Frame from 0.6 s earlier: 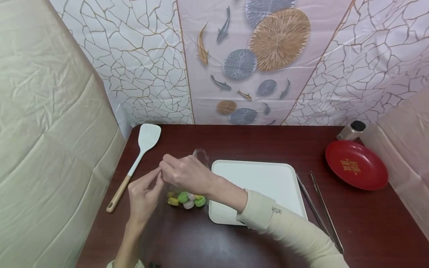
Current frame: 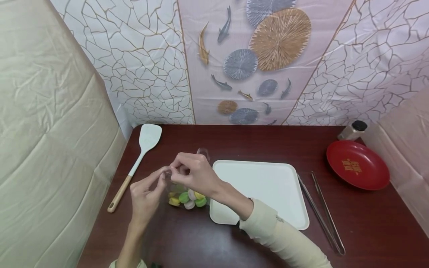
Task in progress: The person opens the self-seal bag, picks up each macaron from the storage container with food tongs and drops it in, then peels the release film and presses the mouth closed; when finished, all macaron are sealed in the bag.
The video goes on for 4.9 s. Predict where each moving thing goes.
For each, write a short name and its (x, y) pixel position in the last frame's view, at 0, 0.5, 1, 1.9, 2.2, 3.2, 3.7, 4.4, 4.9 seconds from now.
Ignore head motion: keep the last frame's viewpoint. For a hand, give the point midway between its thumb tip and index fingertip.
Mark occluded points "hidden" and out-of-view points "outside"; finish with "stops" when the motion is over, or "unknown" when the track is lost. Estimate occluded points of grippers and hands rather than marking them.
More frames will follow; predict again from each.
thin release film strip: hidden (182, 171) (201, 168) (245, 176) (265, 180) (321, 236) (318, 216) (316, 208) (316, 208)
right hand: (180, 171) (193, 171) (223, 166) (279, 173) (305, 179) (333, 216) (325, 197) (301, 169) (217, 171)

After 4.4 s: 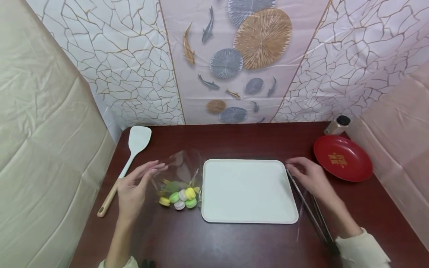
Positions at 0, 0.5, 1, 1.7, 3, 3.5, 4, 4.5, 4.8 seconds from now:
clear self-seal bag of macarons: (180, 185) (178, 184) (176, 185) (175, 188) (176, 187) (173, 189) (171, 190) (173, 191) (171, 196)
left hand: (162, 166) (161, 167) (153, 166) (153, 173) (158, 173) (152, 171) (154, 172) (151, 174) (150, 183)
right hand: (288, 165) (206, 170) (209, 170) (206, 169) (214, 173) (176, 175) (177, 177) (203, 178) (205, 186)

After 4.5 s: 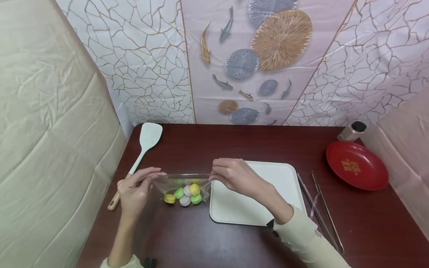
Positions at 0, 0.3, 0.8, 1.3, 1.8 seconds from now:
clear self-seal bag of macarons: (184, 189) (183, 194) (178, 211) (182, 200) (183, 195)
left hand: (163, 172) (162, 180) (159, 184) (166, 170) (176, 170)
right hand: (215, 178) (216, 186) (211, 188) (209, 168) (210, 164)

